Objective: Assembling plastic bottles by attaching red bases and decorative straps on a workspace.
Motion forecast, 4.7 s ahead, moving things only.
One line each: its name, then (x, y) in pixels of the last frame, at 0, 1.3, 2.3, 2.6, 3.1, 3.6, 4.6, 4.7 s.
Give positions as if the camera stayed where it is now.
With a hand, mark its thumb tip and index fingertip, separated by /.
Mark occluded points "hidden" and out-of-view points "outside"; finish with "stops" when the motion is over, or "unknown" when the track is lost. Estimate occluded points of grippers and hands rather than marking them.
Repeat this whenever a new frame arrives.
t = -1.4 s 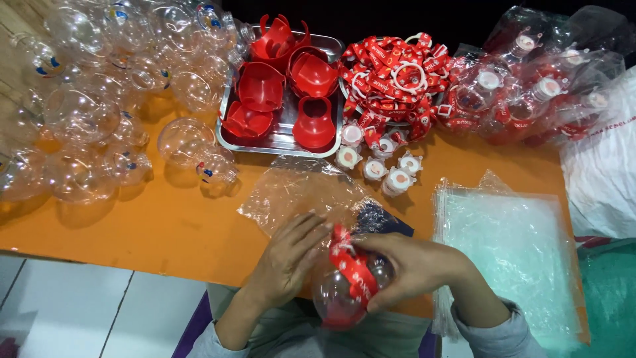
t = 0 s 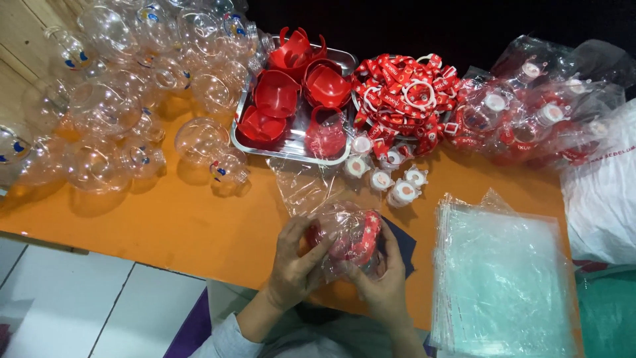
clear bottle with red base and strap: (346, 242) (338, 235) (337, 235) (344, 234) (345, 229) (328, 230) (324, 243) (325, 244)
clear plastic bag: (326, 207) (331, 198) (330, 204) (333, 207) (325, 193) (304, 201) (310, 217) (314, 216)
left hand: (338, 267)/(331, 236) (299, 224)/(289, 207) (293, 219)/(292, 199) (303, 217)/(307, 205) (310, 232)/(305, 216) (327, 244)/(285, 191) (307, 223)/(326, 220) (311, 225)/(340, 225)
right hand: (345, 264)/(376, 218) (339, 258)/(370, 220) (339, 261)/(370, 220) (348, 258)/(377, 214) (347, 253)/(383, 216) (325, 263)/(366, 228) (326, 290)/(364, 212) (321, 297)/(342, 220)

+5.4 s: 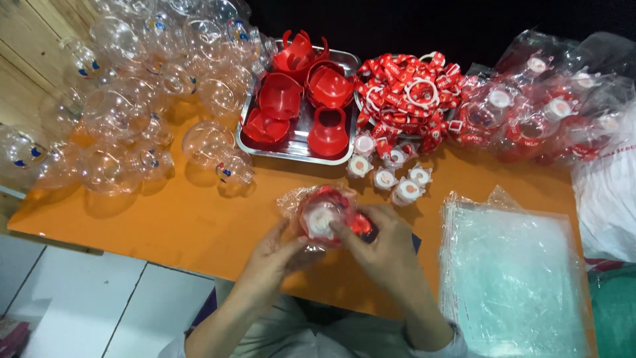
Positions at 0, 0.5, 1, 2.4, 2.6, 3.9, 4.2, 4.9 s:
clear plastic bag: (318, 213) (321, 206) (322, 211) (328, 213) (340, 211) (321, 205) (322, 204) (320, 211)
left hand: (306, 237)/(291, 214) (301, 215)/(300, 181) (302, 218)/(282, 175) (343, 265)/(327, 240) (332, 267)/(310, 236) (288, 178)/(283, 151) (290, 201)/(287, 163) (293, 253)/(317, 200)
right hand: (333, 226)/(348, 213) (374, 189)/(373, 196) (342, 215)/(356, 154) (337, 237)/(367, 210) (344, 233)/(375, 217) (338, 182)/(345, 187) (338, 182)/(343, 178) (331, 244)/(329, 215)

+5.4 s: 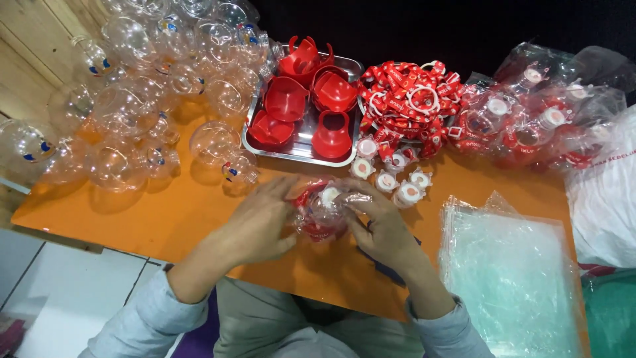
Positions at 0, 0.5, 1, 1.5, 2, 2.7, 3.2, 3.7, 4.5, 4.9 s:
clear bottle with red base and strap: (321, 210) (325, 211) (331, 212) (338, 212) (342, 210) (343, 213) (343, 216) (344, 213) (336, 217) (331, 218)
clear plastic bag: (324, 207) (330, 206) (337, 207) (343, 206) (347, 205) (345, 207) (345, 212) (345, 209) (338, 213) (331, 215)
left hand: (293, 244)/(292, 224) (292, 225)/(304, 215) (336, 241)/(348, 193) (335, 232)/(351, 188) (341, 217)/(343, 195) (326, 204)/(331, 200) (317, 213)/(326, 210) (302, 215)/(328, 203) (293, 217)/(317, 204) (287, 221)/(315, 204)
right hand: (338, 209)/(332, 203) (343, 211)/(341, 213) (338, 225)/(342, 180) (358, 193)/(353, 187) (390, 185)/(382, 187) (386, 185)/(385, 190) (381, 197)/(380, 194) (382, 193)/(388, 194) (381, 193)/(396, 171) (322, 239)/(368, 164)

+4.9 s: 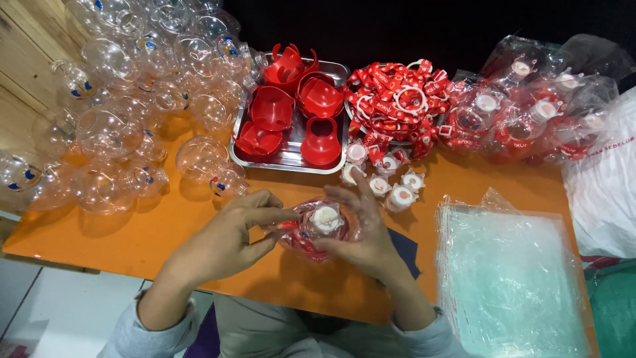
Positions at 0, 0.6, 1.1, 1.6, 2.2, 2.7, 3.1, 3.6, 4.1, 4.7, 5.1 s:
clear bottle with red base and strap: (319, 229) (318, 227) (320, 233) (323, 235) (322, 238) (399, 253) (544, 252) (621, 187) (576, 174) (578, 173) (546, 175)
clear plastic bag: (319, 226) (316, 224) (319, 228) (322, 231) (324, 235) (399, 251) (549, 248) (631, 180) (585, 169) (585, 168) (550, 170)
left hand: (274, 235)/(301, 217) (296, 267)/(275, 177) (287, 205)/(299, 209) (293, 215)/(293, 196) (315, 267)/(310, 213) (365, 301)/(382, 226) (507, 299)/(557, 220) (589, 207)/(630, 153) (562, 183)/(566, 149) (560, 189)/(557, 131) (494, 203)/(508, 179)
right hand: (312, 250)/(354, 171) (318, 239)/(342, 177) (355, 198)/(348, 205) (348, 212)/(351, 203) (314, 280)/(353, 230) (384, 286)/(427, 250) (492, 281)/(547, 253) (577, 208)/(622, 191) (558, 197)/(582, 177) (553, 198)/(581, 180) (524, 213)/(566, 191)

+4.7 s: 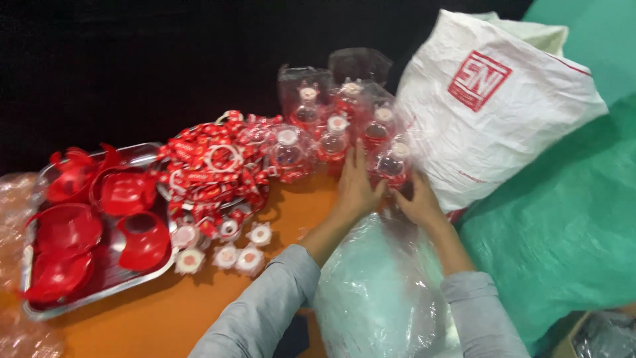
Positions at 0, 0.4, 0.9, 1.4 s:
clear bottle with red base and strap: (393, 165) (363, 183) stops
clear plastic bag: (395, 159) (364, 177) stops
left hand: (385, 185)/(358, 139) (318, 240)/(317, 213) outside/(145, 357) outside
right hand: (390, 191)/(404, 166) (372, 217)/(397, 180) outside/(223, 317) outside

